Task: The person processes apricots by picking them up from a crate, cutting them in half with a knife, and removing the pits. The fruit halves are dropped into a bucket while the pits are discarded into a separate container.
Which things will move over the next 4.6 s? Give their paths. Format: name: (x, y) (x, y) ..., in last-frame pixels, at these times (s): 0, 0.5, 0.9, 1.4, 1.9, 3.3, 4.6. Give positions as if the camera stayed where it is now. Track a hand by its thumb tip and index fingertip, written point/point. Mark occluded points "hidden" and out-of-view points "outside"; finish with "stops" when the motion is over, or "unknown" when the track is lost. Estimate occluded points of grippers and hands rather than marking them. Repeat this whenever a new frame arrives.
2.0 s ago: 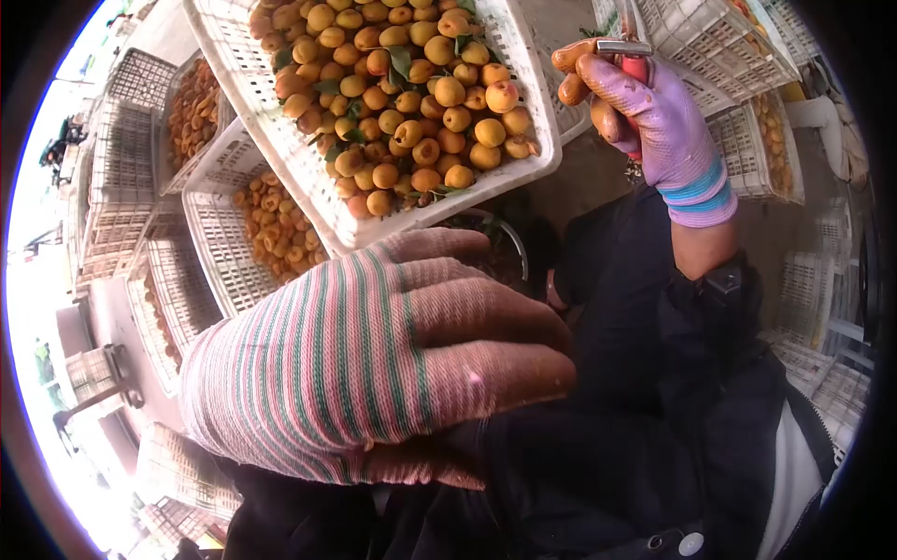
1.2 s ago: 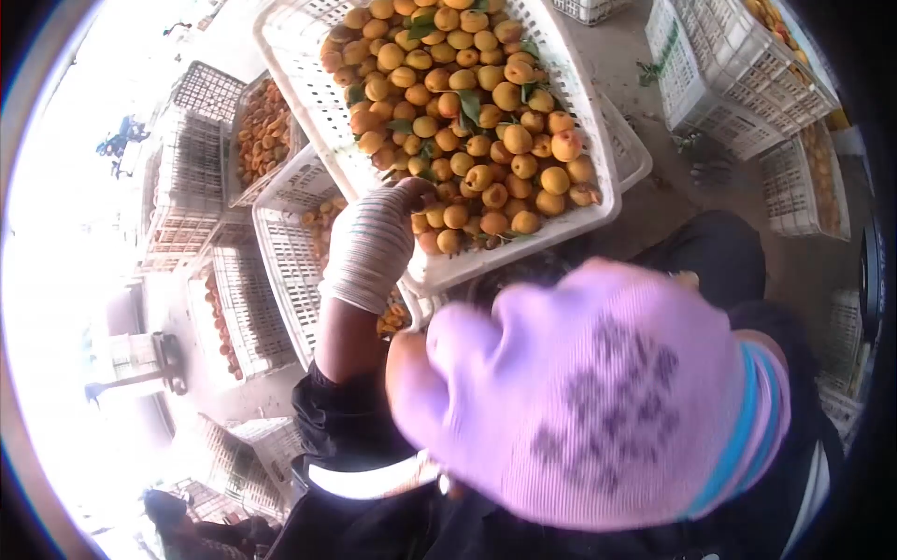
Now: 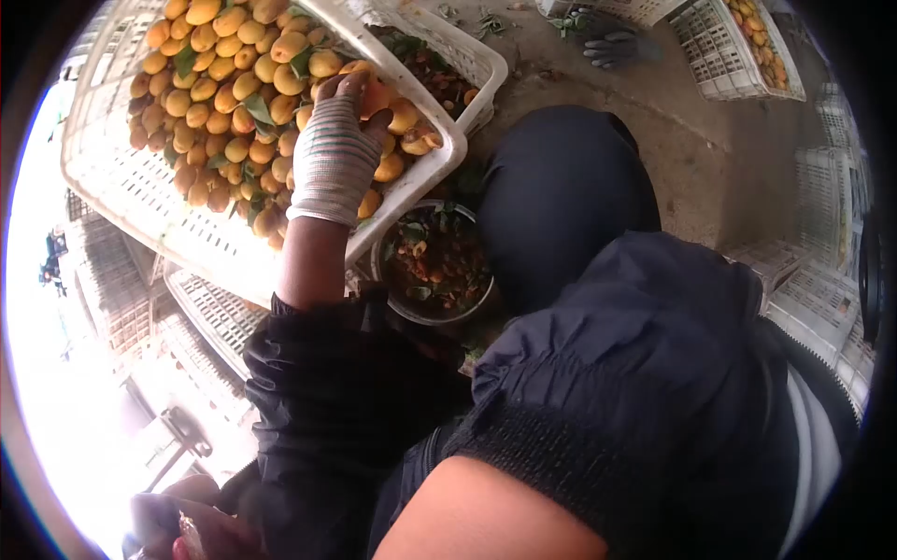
curved knife with red handle: (186, 539) (467, 447) (162, 165) (203, 162) (199, 192) (207, 215) (217, 223)
red-blushed apricot: (374, 97) (349, 120) (210, 232) (177, 218) (159, 237) (165, 236) (168, 240)
left hand: (385, 107)/(367, 67) (372, 125)/(340, 98) (158, 216)/(215, 175) (175, 222)/(188, 184) (163, 237)/(158, 198) (175, 234)/(168, 198) (162, 240)/(168, 196)
right hand: (311, 437)/(288, 409) (257, 451)/(253, 420) (165, 200)/(165, 150) (196, 199)/(211, 178) (198, 220)/(211, 176) (202, 228)/(215, 198) (218, 233)/(229, 206)

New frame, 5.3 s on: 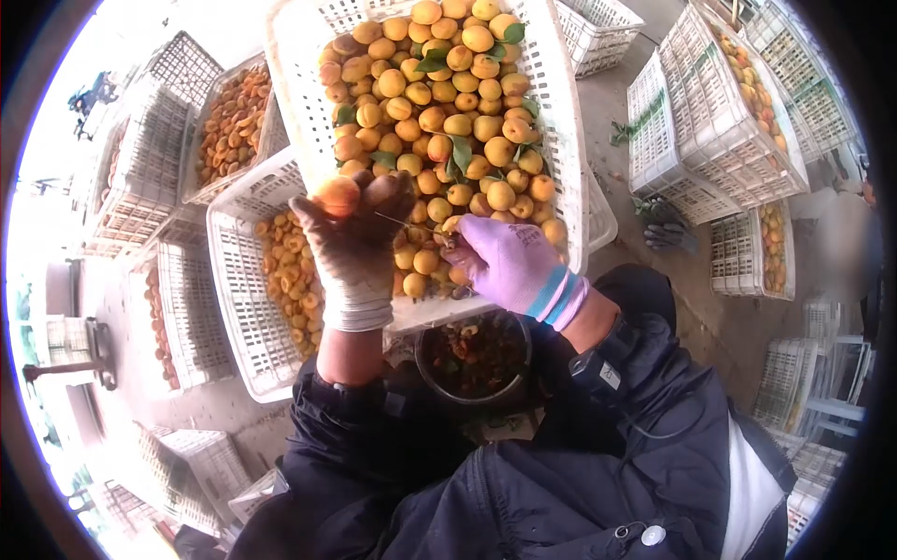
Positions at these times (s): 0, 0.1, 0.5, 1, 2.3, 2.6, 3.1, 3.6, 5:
curved knife with red handle: (439, 235) (459, 223) (457, 192) (453, 246) (568, 135) (569, 145) (542, 142) (462, 173) (489, 184)
red-blushed apricot: (336, 197) (327, 193) (438, 219) hidden (467, 239) (478, 242) (459, 244) (396, 216) hidden
left hand: (299, 194)/(372, 168) (296, 191)/(355, 163) (441, 216)/(422, 170) (409, 205)/(452, 208) (437, 197)/(487, 211) (452, 207)/(498, 226) (439, 204)/(481, 221) (367, 186)/(404, 199) (396, 167)/(443, 171)
right hand: (459, 242)/(472, 225) (460, 228)/(475, 210) (442, 211)/(451, 191) (430, 236)/(447, 215) (536, 110)/(522, 131) (529, 119)/(507, 137) (518, 120)/(530, 164) (452, 193)/(455, 177) (502, 200)/(489, 191)

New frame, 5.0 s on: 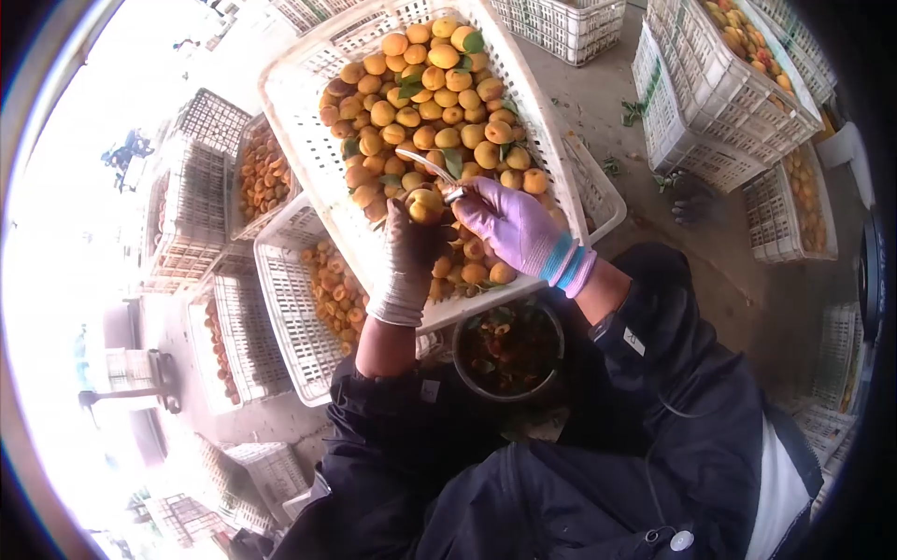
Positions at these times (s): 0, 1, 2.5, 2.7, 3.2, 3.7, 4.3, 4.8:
curved knife with red handle: (451, 188) (401, 235) hidden hidden (480, 210) (486, 151) (477, 178) (448, 221)
yellow apricot: (425, 207) (367, 223) (394, 197) (399, 196) (349, 193) hidden hidden hidden
left hand: (384, 187)/(432, 183) (330, 220)/(370, 199) (392, 200)/(385, 185) (394, 197)/(394, 182) (345, 195)/(354, 174) (408, 210)/(399, 199) (446, 219)/(429, 206) (443, 183)/(467, 188)
right hand: (461, 200)/(458, 194) (400, 246)/(416, 231) (500, 184)/(496, 156) (500, 184)/(492, 155) (478, 209)/(484, 180) (485, 162)/(480, 148) (466, 196)/(473, 164) (438, 230)/(438, 203)

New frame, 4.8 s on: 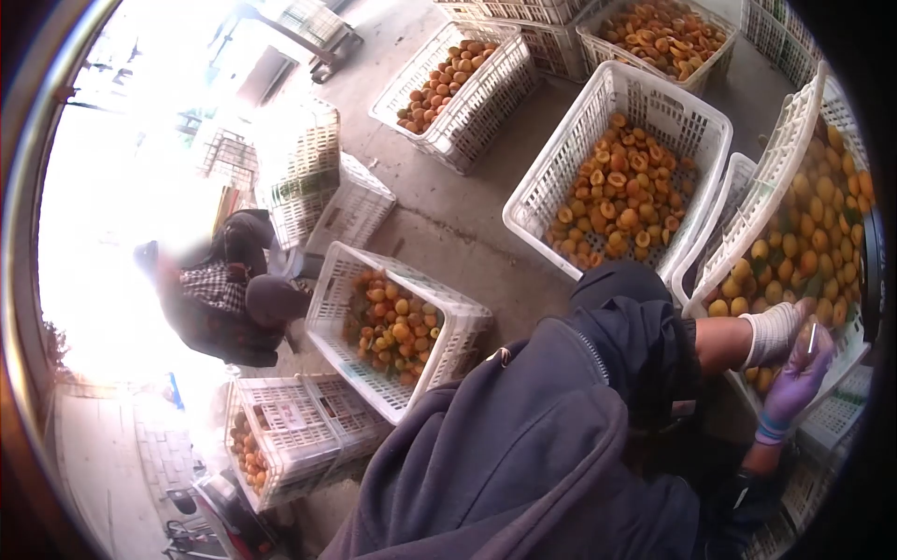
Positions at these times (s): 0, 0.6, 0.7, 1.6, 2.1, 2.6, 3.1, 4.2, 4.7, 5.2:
curved knife with red handle: (813, 337) (837, 330) (836, 331) (839, 322) (841, 320) (860, 345) hidden (852, 317) (819, 295) (819, 309)
yellow apricot: hidden (819, 321) (816, 317) (817, 315) (820, 316) (764, 242) hidden hidden hidden hidden
yellow apricot: hidden hidden hidden hidden hidden hidden hidden (814, 278) (812, 250) (819, 266)
left hand: (815, 295)/(816, 321) (813, 261)/(818, 303) (815, 256)/(822, 302) (822, 313)/(807, 325) (823, 294)/(814, 303) (780, 259)/(775, 237) (778, 356)/(792, 338) (827, 280)/(819, 253) (819, 255)/(815, 229) (825, 277)/(822, 242)
right hand: (808, 333)/(819, 318) (822, 336)/(827, 314) (829, 331)/(829, 307) (830, 321)/(821, 303) (834, 316)/(826, 304) (860, 338)/(848, 331) unknown

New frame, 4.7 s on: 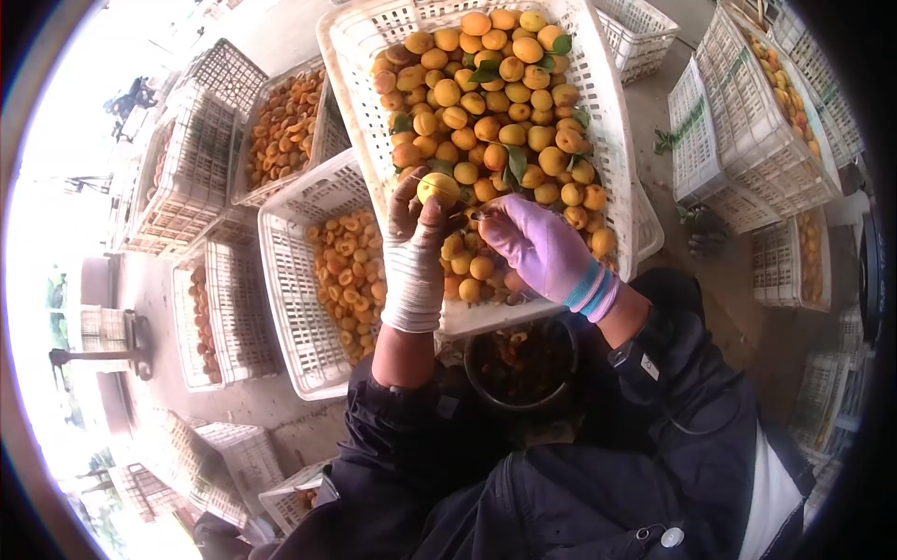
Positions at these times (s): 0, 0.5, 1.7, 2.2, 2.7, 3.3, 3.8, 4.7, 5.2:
curved knife with red handle: (479, 211) (495, 217) (487, 220) (478, 241) (509, 187) (476, 228) (528, 169) (502, 202) (517, 188)
yellow apricot: (437, 192) (452, 194) (454, 205) (422, 212) (444, 210) (467, 216) (489, 221) (494, 221) (498, 223)
left hand: (438, 192)/(430, 167) (461, 196)/(443, 167) (454, 201)/(463, 183) (391, 204)/(450, 193) (432, 204)/(452, 181) (460, 215)/(495, 200) (447, 201)/(495, 224) (480, 207)/(506, 211) (500, 223)/(518, 237)
right hand: (486, 219)/(499, 217) (497, 220)/(517, 220) (490, 226)/(511, 223) (491, 245)/(506, 238) (498, 222)/(511, 192) (480, 240)/(493, 218) (532, 172)/(497, 187) (499, 231)/(488, 212) (505, 212)/(496, 205)

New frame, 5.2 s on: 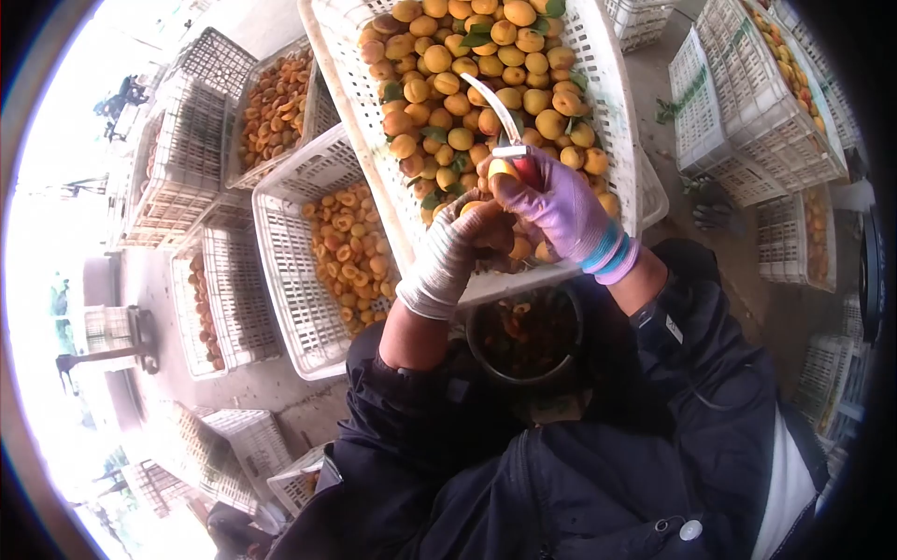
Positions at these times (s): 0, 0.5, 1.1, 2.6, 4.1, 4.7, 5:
curved knife with red handle: (512, 147) (519, 145) (499, 152) (656, 102) (499, 176) (498, 190) (495, 194)
yellow apricot: (493, 185) (494, 181) (475, 205) hidden hidden hidden hidden
left hand: (495, 185)/(515, 200) (509, 188)/(503, 176) (456, 158)/(483, 161) (566, 243)/(565, 212) (465, 174)/(448, 143) (460, 169)/(444, 134) (473, 177)/(449, 138)
right hand: (499, 171)/(490, 166) (509, 151)/(509, 165) (489, 176)/(491, 162) (662, 96)/(633, 104) (501, 185)/(506, 183) (499, 200)/(504, 187) (496, 202)/(508, 190)

